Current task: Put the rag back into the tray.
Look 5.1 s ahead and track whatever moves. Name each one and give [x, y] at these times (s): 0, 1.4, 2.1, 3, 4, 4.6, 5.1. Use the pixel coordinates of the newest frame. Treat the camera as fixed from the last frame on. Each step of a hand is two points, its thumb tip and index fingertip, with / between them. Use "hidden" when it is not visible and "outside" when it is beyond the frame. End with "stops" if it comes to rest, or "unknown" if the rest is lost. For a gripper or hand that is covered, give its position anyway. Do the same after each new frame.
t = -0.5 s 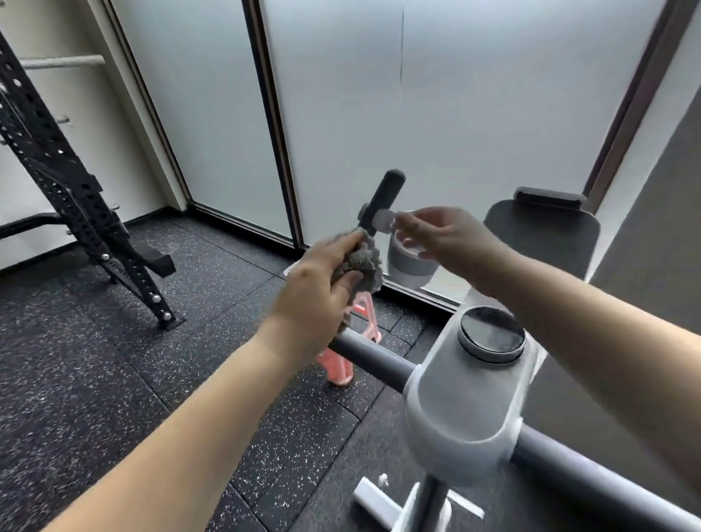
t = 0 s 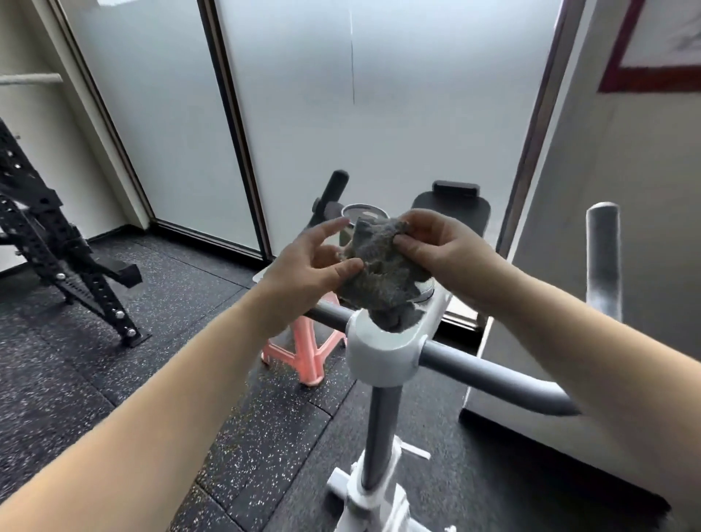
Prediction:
gray cleaning rag: [380, 269] hidden hidden hidden hidden outside outside

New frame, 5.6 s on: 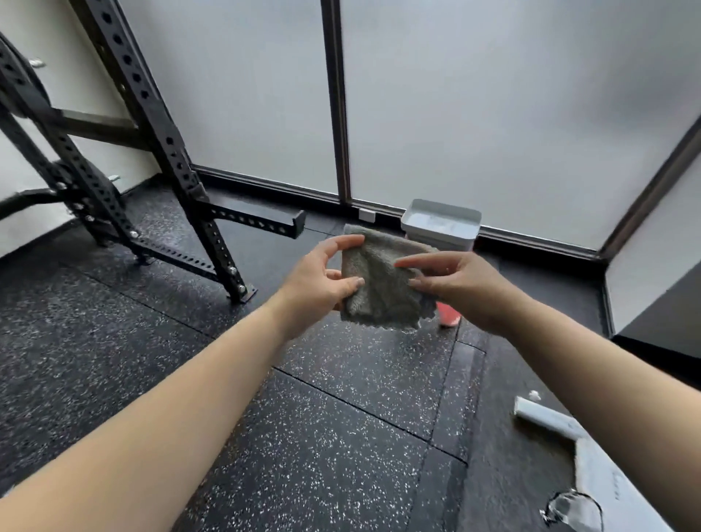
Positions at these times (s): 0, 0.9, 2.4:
gray cleaning rag: [384, 277] [452, 147] [447, 211]
left hand: [363, 284]/[366, 243] [437, 155]/[436, 124] [438, 214]/[439, 202]
right hand: [410, 287]/[396, 266] [459, 153]/[460, 132] [450, 213]/[455, 207]

